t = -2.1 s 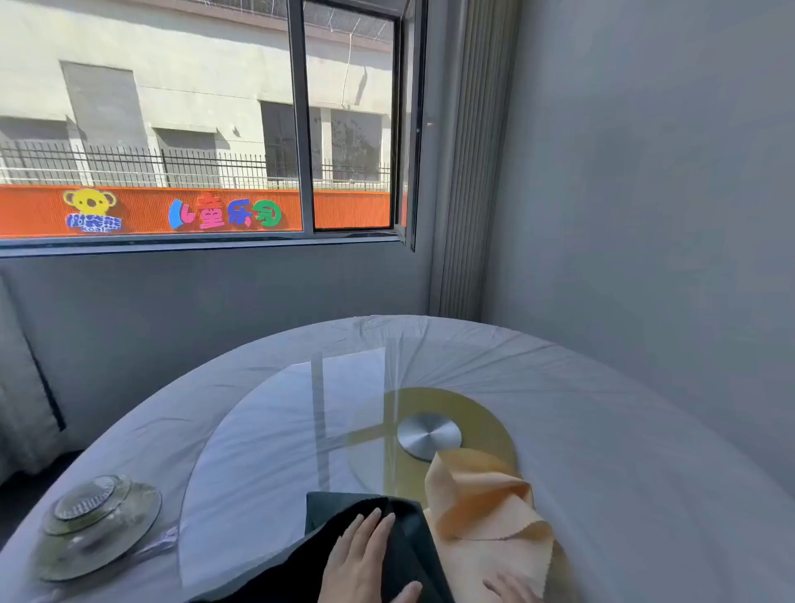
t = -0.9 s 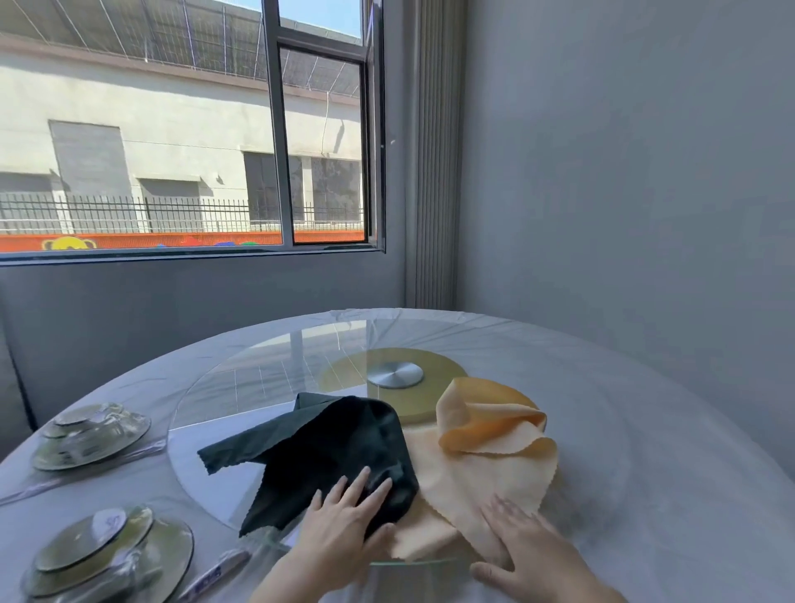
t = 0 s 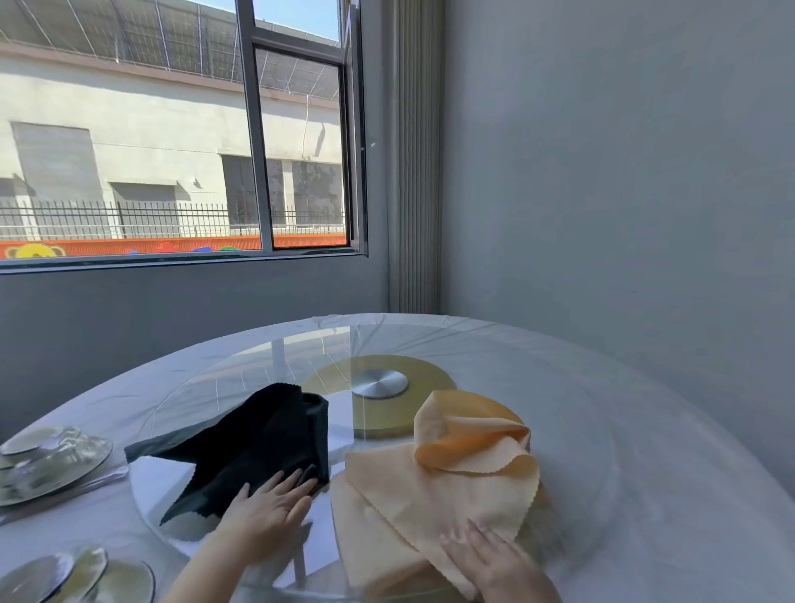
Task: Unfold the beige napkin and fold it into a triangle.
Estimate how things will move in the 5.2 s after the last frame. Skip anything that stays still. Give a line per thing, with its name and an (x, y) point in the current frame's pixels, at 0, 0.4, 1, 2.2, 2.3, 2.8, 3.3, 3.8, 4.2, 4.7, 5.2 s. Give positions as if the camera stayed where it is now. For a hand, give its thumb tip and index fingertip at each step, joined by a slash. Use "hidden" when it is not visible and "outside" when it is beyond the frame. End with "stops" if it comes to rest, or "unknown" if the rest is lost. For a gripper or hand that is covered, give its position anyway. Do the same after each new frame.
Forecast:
beige cloth napkin: (441, 487) (435, 480) (407, 465) (418, 547) (415, 549) (455, 530) (482, 548) (459, 538) (460, 519) (439, 509) (460, 532)
left hand: (309, 501)/(315, 472) (387, 532)/(376, 479) (352, 563)/(356, 566) (367, 498)/(328, 525) (365, 485)/(319, 501) (369, 412)/(361, 426) (402, 474)/(379, 444) (321, 511)/(304, 478) (295, 583)/(262, 533) outside/(478, 571) outside
right hand: (449, 569)/(433, 521) (449, 587)/(430, 575) (478, 495)/(478, 521) (506, 467)/(515, 445) (499, 467)/(517, 445) (610, 484)/(629, 509) (566, 483)/(588, 464) (436, 540)/(446, 488) (435, 515)/(446, 471) outside outside/(663, 585)

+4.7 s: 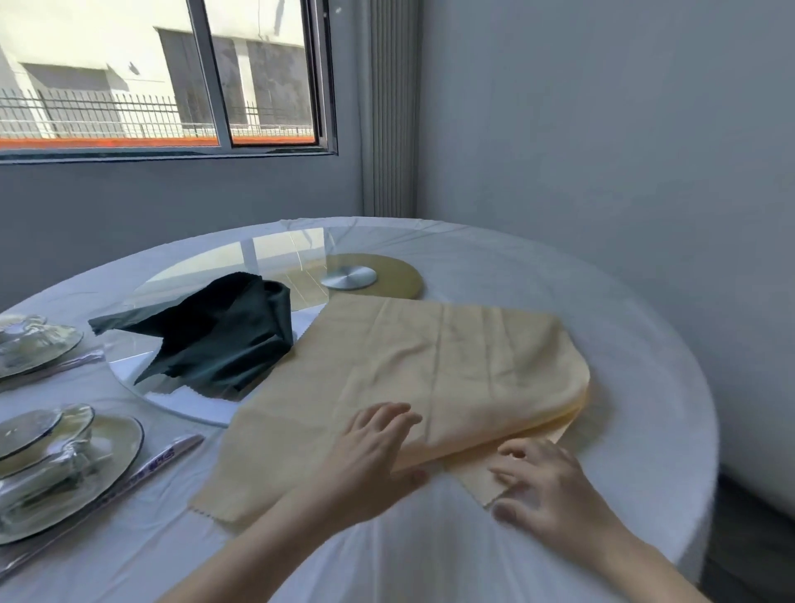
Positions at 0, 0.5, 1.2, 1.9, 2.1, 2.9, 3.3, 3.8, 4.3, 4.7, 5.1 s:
beige cloth napkin: (404, 385) (427, 413) (454, 480) (425, 417) (411, 400) (398, 383) (400, 386) (404, 390) (385, 402) (383, 410) (395, 459)
left hand: (432, 472)/(424, 406) (453, 484)/(446, 428) (416, 542)/(422, 527) (327, 444)/(299, 376) (314, 420)/(306, 377) (333, 384)/(334, 360) (330, 376)/(329, 354) (330, 374)/(327, 353) (376, 522)/(367, 487) (298, 499)/(289, 508) (258, 567)/(252, 563)
right hand: (493, 509)/(489, 480) (576, 405)/(565, 397) (665, 369)/(642, 355) (440, 299)/(438, 300) (404, 299)/(402, 301) (344, 328)/(349, 321) (342, 343)/(347, 323) (420, 380)/(406, 352) (519, 410)/(502, 382) (521, 404)/(515, 403) (543, 499)/(530, 491)

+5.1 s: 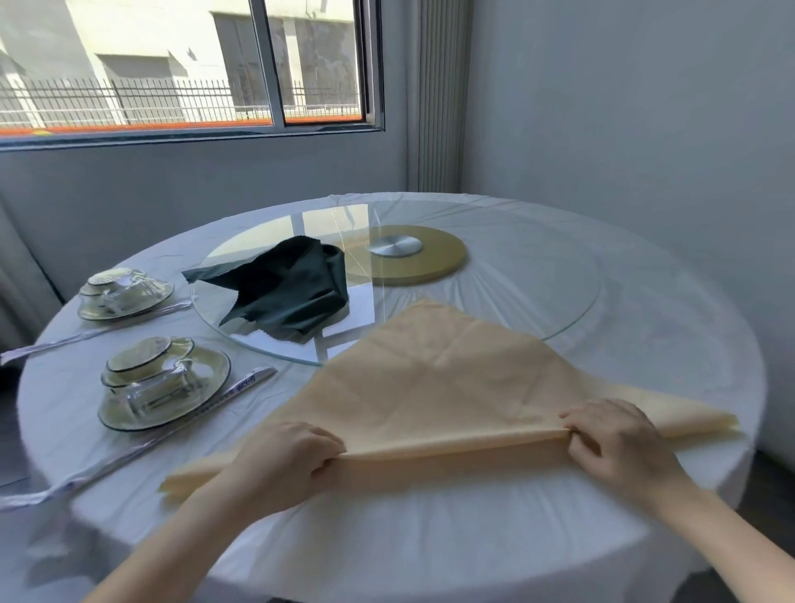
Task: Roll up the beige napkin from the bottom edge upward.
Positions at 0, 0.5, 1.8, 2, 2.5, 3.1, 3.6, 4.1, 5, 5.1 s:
beige cloth napkin: (441, 392) (439, 406) (432, 401) (429, 399) (431, 400) (438, 396) (442, 392) (425, 400) (437, 399) (439, 398)
left hand: (329, 462)/(323, 461) (325, 473)/(338, 421) (557, 431)/(545, 391) (560, 433)/(546, 390) (558, 436)/(548, 388) (472, 430)/(457, 392) (448, 434)/(434, 395) (344, 456)/(355, 412) (287, 456)/(262, 395) (368, 426)/(342, 381)
right hand: (576, 435)/(565, 430) (568, 469)/(543, 419) (592, 416)/(621, 387) (611, 410)/(646, 383) (638, 379)/(681, 362) (541, 416)/(543, 378) (469, 437)/(458, 388) (465, 439)/(459, 389) (447, 437)/(457, 391) (450, 428)/(459, 391)

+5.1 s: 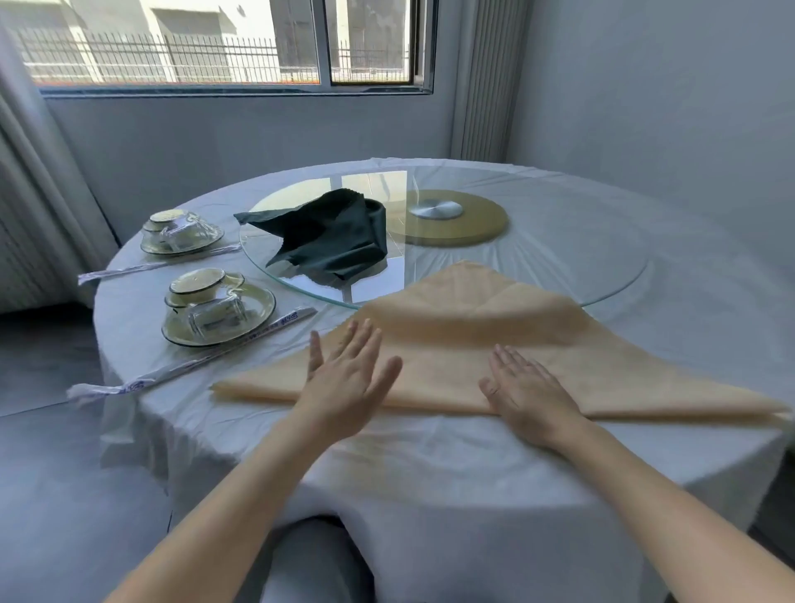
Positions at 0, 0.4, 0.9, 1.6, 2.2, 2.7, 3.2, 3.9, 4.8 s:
left hand: (403, 356)/(379, 320) (452, 377)/(442, 343) (450, 379)/(441, 341) (573, 370)/(563, 343) (586, 386)/(573, 348) (409, 407)/(409, 404) (366, 395)/(377, 392) (600, 424)/(582, 384) (608, 435)/(589, 374)
right hand: (478, 376)/(489, 346) (486, 380)/(490, 343) (548, 382)/(560, 347) (604, 379)/(612, 348) (671, 369)/(679, 346) (570, 414)/(572, 400) (583, 399)/(588, 412) (595, 401)/(598, 404) (683, 412)/(663, 370)

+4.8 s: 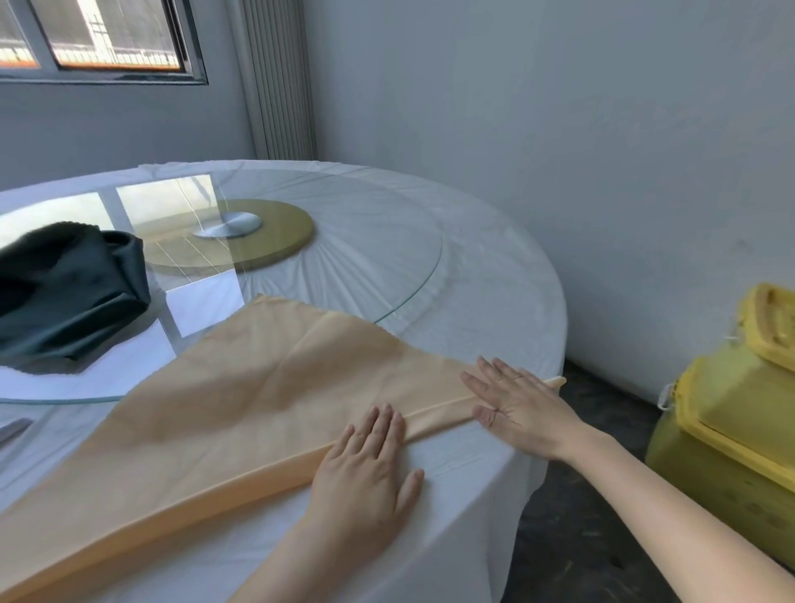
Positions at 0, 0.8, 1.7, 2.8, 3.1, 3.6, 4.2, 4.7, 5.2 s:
beige cloth napkin: (273, 410) (261, 417) (243, 425) (252, 419) (253, 417) (244, 426) (262, 421) (263, 413) (263, 409)
left hand: (419, 467)/(400, 394) (361, 494)/(332, 460) (184, 558)/(209, 462) outside outside (81, 563)/(88, 520) (149, 529)/(157, 536) (146, 478)/(148, 460) (345, 443)/(350, 393)
right hand: (480, 410)/(463, 363) (371, 461)/(364, 392) (274, 520)/(268, 434) (282, 486)/(285, 443) (282, 487)/(285, 443) (281, 525)/(270, 433) (352, 453)/(355, 450) (355, 424)/(364, 424) (359, 415)/(368, 414)

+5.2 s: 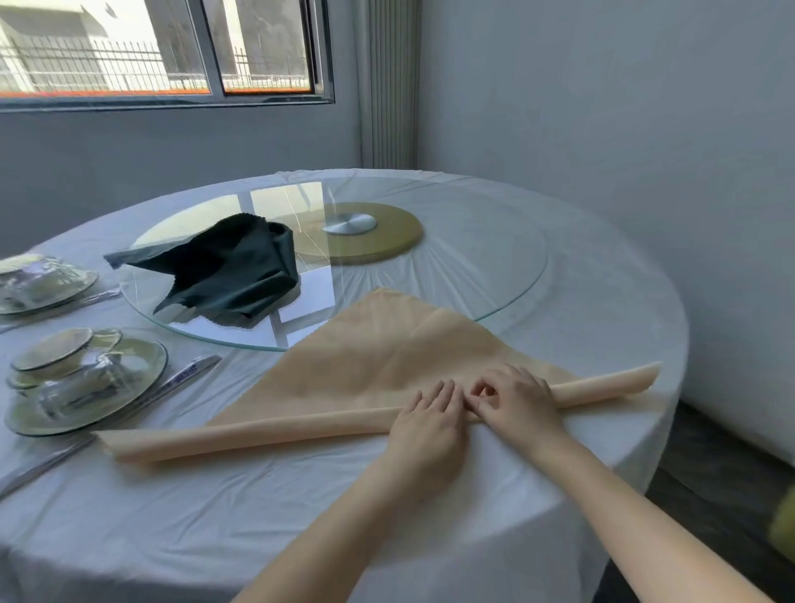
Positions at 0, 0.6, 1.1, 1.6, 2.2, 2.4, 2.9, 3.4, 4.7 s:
left hand: (461, 413)/(460, 375) (475, 423)/(462, 373) (473, 428)/(463, 371) (476, 418)/(461, 374) (432, 468)/(415, 394) (404, 450)/(381, 440) (353, 462)/(356, 401) (272, 468)/(285, 405) (328, 438)/(340, 412)
right hand: (467, 395)/(475, 396) (517, 409)/(517, 367) (560, 405)/(541, 364) (570, 380)/(564, 338) (462, 409)/(460, 359) (437, 406)/(445, 350) (380, 415)/(405, 414) (380, 422)/(407, 411) (391, 424)/(392, 371)

